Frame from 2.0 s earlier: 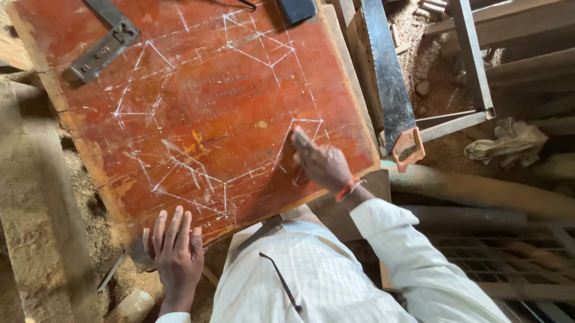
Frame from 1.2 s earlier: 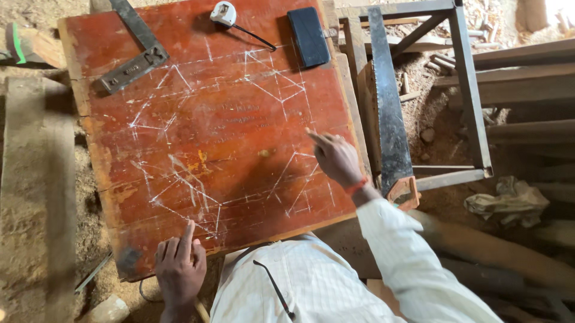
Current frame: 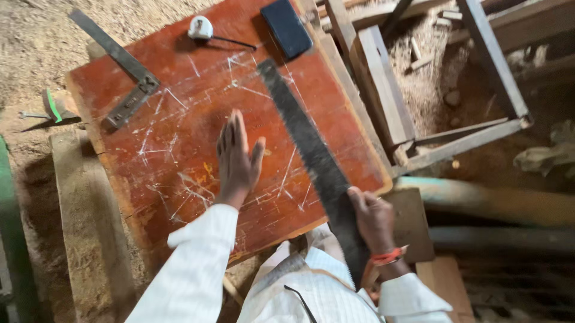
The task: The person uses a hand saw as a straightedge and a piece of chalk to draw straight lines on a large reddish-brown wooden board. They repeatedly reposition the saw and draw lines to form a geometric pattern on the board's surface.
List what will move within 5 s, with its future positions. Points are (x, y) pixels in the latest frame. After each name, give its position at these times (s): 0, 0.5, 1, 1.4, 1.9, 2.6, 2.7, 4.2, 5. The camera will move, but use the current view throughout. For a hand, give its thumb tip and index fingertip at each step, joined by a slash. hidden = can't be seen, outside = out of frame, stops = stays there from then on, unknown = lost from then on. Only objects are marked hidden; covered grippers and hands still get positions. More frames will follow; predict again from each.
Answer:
hand saw with dark blade and orange handle: (319, 166) (292, 177) (291, 174) (291, 171) (289, 169) (279, 161) (278, 160) (287, 163) (296, 172)
small piece of white chalk: hidden hidden hidden hidden (383, 195) (271, 84) (268, 83) (296, 136) (352, 244)
left hand: (264, 141)/(237, 112) (276, 127)/(254, 96) (278, 127)/(255, 97) (278, 127)/(255, 97) (278, 128)/(255, 98) (278, 129)/(254, 98) (278, 129)/(255, 97) (282, 129)/(259, 97) (280, 125)/(259, 95)
right hand: (352, 190)/(356, 199) (323, 215)/(332, 233) (327, 221)/(337, 239) (327, 222)/(337, 240) (383, 200)/(386, 181) (274, 80)/(272, 76) (273, 81)/(271, 78) (301, 143)/(298, 142) (354, 246)/(352, 239)

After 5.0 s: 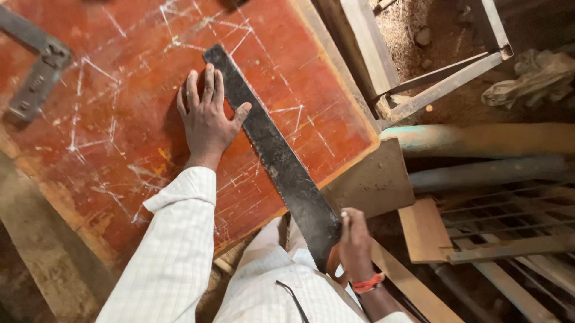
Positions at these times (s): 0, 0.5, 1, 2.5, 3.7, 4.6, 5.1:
hand saw with dark blade and orange handle: (275, 154) (290, 144) (290, 143) (287, 135) (293, 135) (266, 132) (66, 221)
small piece of white chalk: (344, 214) (353, 201) (350, 202) (242, 29) (296, 103) (328, 198) hidden
left hand: (248, 103)/(217, 71) (261, 87)/(225, 53) (265, 90)/(232, 53) (268, 85)/(233, 52) (270, 83)/(236, 50) (228, 138)/(214, 117) (43, 231)/(39, 224)
right hand: (346, 216)/(343, 209) (356, 203)/(356, 195) (353, 207)/(350, 198) (250, 33)/(248, 27) (301, 116)/(301, 111) (333, 204)/(329, 200) (306, 188)/(293, 168)

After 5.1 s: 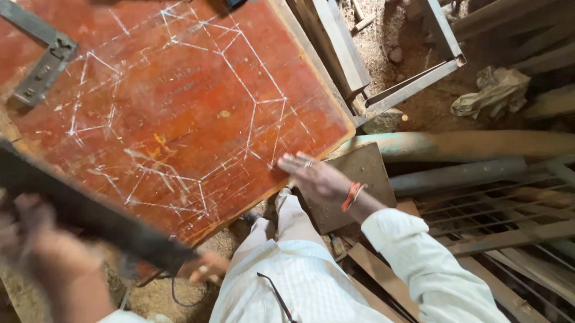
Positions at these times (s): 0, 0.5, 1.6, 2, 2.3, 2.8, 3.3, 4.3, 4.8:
hand saw with dark blade and orange handle: (63, 202) (68, 289) (17, 259) outside (40, 267) (263, 190) (266, 187) (272, 188) (274, 189)
small piece of white chalk: hidden hidden hidden (232, 241) (287, 217) hidden hidden (321, 187) (252, 152)
left hand: (41, 209)/(37, 203) (26, 275)/(30, 273) (37, 299)/(36, 299) outside (49, 282)/(76, 294) (257, 200)/(246, 209) (267, 178)/(219, 156) (269, 180)/(222, 151) (271, 179)/(222, 152)
right hand: (296, 179)/(283, 160) (300, 133)/(289, 113) (261, 226)/(252, 214) (246, 249)/(237, 243) (292, 226)/(283, 223) (329, 214)/(338, 216) (332, 213)/(340, 216) (328, 191)/(321, 187) (258, 151)/(255, 148)

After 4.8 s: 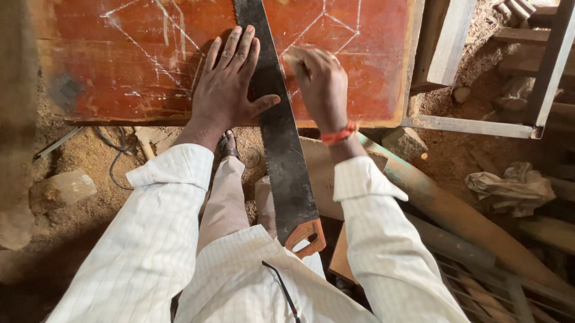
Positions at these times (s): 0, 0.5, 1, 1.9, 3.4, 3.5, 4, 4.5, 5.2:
hand saw with dark blade and orange handle: (277, 117) (275, 116) (276, 114) (264, 66) outside outside outside outside outside
small piece of white chalk: (287, 58) (284, 63) (292, 100) (327, 177) (59, 127) (104, 127) (110, 78) (116, 27) (92, 76)
left hand: (281, 104)/(254, 37) (283, 103)/(256, 36) (281, 104)/(254, 38) (240, 149)/(232, 115) outside outside outside outside outside
right hand: (294, 61)/(293, 56) (288, 66)/(287, 64) (295, 103)/(293, 97) (333, 178)/(328, 180) (60, 128)/(63, 139) (106, 126)/(107, 135) (214, 159)/(208, 159) (122, 62)/(118, 37) (78, 112)/(81, 76)

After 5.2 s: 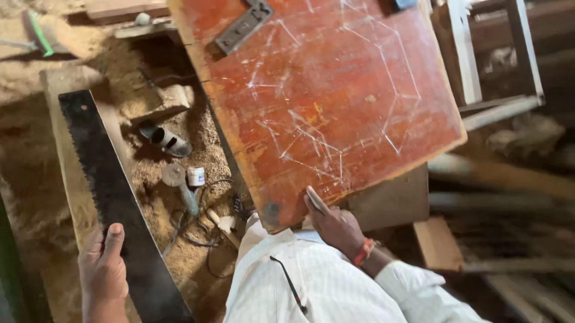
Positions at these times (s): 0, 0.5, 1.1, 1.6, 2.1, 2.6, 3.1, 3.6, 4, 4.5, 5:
hand saw with dark blade and orange handle: (121, 215) (133, 184) (129, 205) (197, 146) (273, 198) (282, 191) stops
small piece of white chalk: (310, 191) (333, 189) (254, 139) hidden hidden hidden hidden hidden hidden hidden hidden
left hand: (112, 225)/(117, 245) (130, 202)/(135, 208) (125, 215)/(133, 230) (159, 103)/(163, 99) (253, 151)/(229, 142) (264, 155)/(249, 142) (263, 157)/(255, 143) (272, 156)/(255, 141) stops
right hand: (312, 217)/(304, 195) (326, 217)/(325, 193) (251, 161)/(250, 145) (287, 244)/(290, 229) (316, 261)/(322, 261) (329, 262)/(336, 262) (330, 260)/(335, 258) (327, 262)/(334, 262) stops

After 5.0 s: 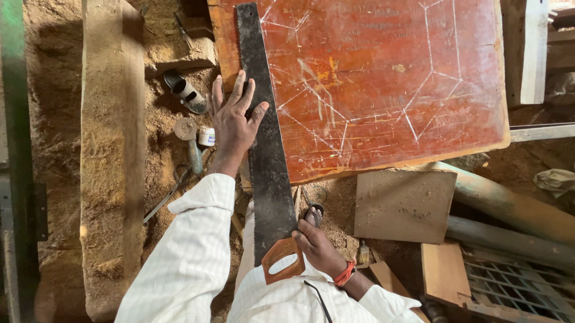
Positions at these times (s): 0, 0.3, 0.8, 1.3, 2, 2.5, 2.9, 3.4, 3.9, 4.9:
hand saw with dark blade and orange handle: (266, 144) (266, 142) (267, 143) (267, 138) (263, 140) (265, 134) (267, 136) (269, 138) (269, 146) (286, 139)
small piece of white chalk: hidden hidden hidden (337, 158) (260, 14) (263, 22) (276, 79) (283, 104) (286, 244) (303, 232)
left hand: (269, 104)/(254, 82) (269, 104)/(255, 82) (270, 104)/(255, 82) (270, 102)/(255, 80) (266, 103)/(250, 78) (268, 102)/(253, 78) (272, 102)/(258, 79) (272, 97)/(258, 75) (271, 100)/(259, 78) (288, 103)/(274, 73)
right hand: (294, 233)/(301, 237) (295, 233)/(303, 238) (317, 223)/(314, 232) (346, 170)/(345, 158) (261, 11)/(268, 9) (266, 22)/(271, 27) (283, 75)/(289, 84) (285, 107)/(286, 106) (291, 246)/(286, 249) (306, 233)/(300, 235)

